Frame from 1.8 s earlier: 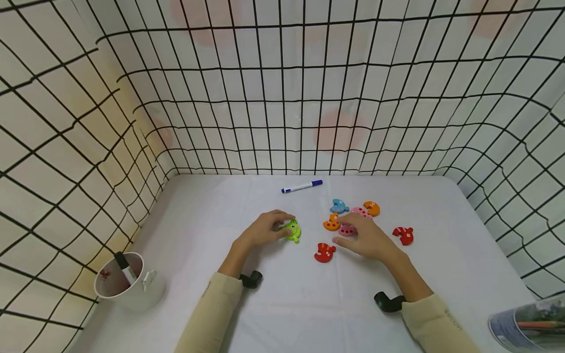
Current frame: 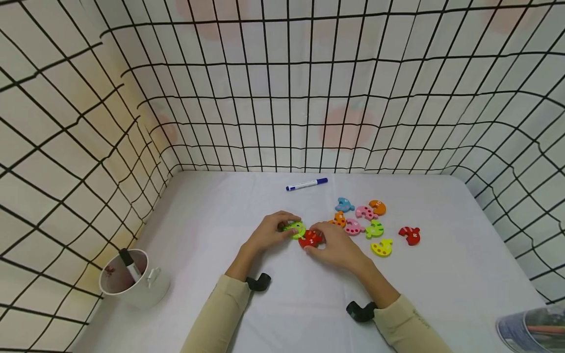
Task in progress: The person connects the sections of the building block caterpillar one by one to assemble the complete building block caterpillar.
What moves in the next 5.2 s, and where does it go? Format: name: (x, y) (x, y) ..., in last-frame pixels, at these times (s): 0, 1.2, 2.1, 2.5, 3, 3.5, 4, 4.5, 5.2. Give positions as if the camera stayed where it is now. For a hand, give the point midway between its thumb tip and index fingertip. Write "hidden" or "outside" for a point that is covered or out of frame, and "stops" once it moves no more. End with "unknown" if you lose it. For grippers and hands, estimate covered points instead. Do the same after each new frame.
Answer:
red caterpillar block: (310, 239) (308, 239) (304, 239) (302, 238) (299, 234) stops
orange dotted caterpillar block: (339, 220) (339, 220) (338, 223) (338, 223) (337, 222) (333, 225) (324, 232) (313, 234) (309, 236)
right hand: (311, 240) (309, 242) (338, 222) (340, 221) (339, 222) (334, 224) (324, 230) (314, 232) (311, 235)

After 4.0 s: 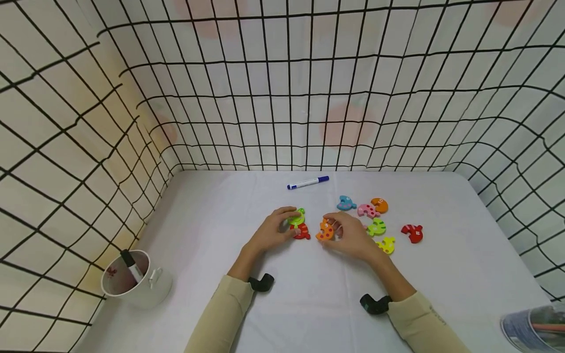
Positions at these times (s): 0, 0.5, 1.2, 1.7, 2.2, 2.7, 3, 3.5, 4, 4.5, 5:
orange dotted caterpillar block: (326, 231) (314, 234) (311, 235) (311, 237) (306, 240) stops
pink dotted caterpillar block: (355, 226) (355, 226) (355, 226) (355, 226) (355, 226) (356, 227) (353, 227) (345, 226) (331, 226) (314, 229) (314, 232)
right hand: (326, 229) (315, 231) (313, 234) (313, 233) (346, 223) (356, 226) (354, 226) (347, 226) (333, 227) (316, 229) (314, 233)

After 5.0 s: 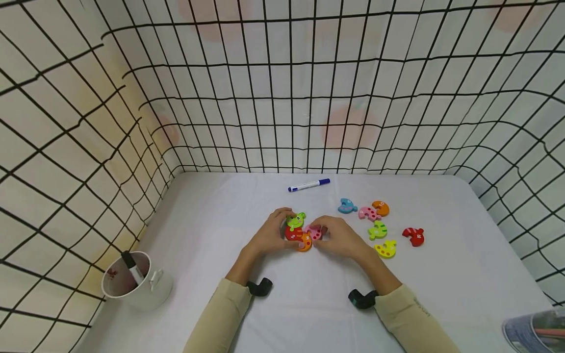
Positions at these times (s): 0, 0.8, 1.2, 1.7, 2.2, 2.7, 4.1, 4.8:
lime green caterpillar body block: (378, 230) (378, 230) (378, 230) (378, 230) (378, 230) (378, 230) (364, 222) (331, 222)
right hand: (315, 236) (328, 230) (346, 217) (355, 211) (375, 226) (382, 239) (365, 222) (331, 222)

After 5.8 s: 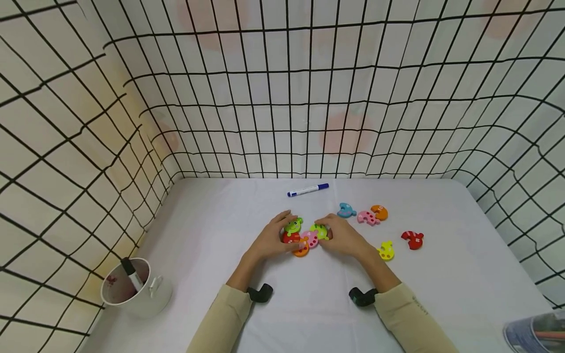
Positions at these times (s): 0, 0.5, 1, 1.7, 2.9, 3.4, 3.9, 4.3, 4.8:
blue caterpillar block: (346, 210) (346, 210) (346, 210) (344, 211) (334, 230) (327, 232) stops
right hand: (321, 232) (337, 223) (348, 209) (345, 210) (333, 229) (326, 231) (326, 232) (325, 232) (350, 232)

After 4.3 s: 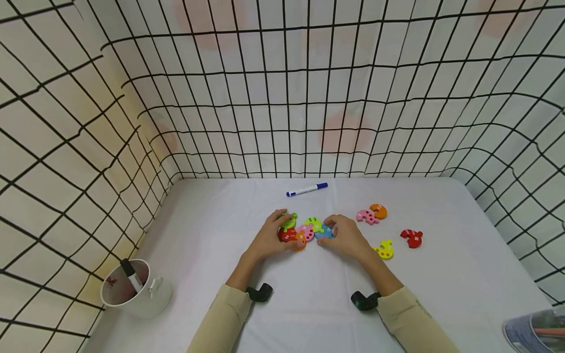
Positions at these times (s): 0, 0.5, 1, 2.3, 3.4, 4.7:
yellow caterpillar block: (385, 250) (384, 249) (383, 247) (364, 237) (337, 239) (333, 242)
right hand: (324, 232) (349, 232) (375, 244) (362, 235) (335, 239) (346, 232)

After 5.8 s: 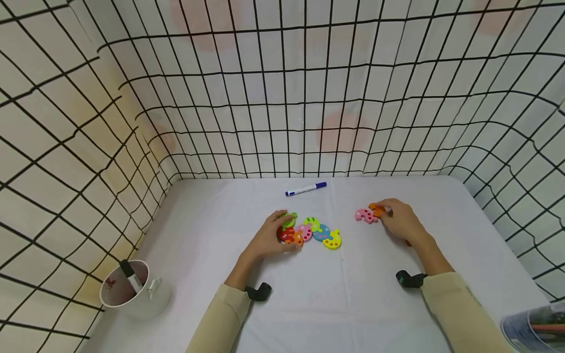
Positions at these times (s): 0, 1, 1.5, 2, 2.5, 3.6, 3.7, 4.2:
red caterpillar block: hidden (409, 234) (401, 231) (380, 222) (346, 224) (332, 230) stops
right hand: (382, 208) (408, 236) (400, 233) (380, 224) (346, 225) (334, 232) (334, 232) (358, 220)

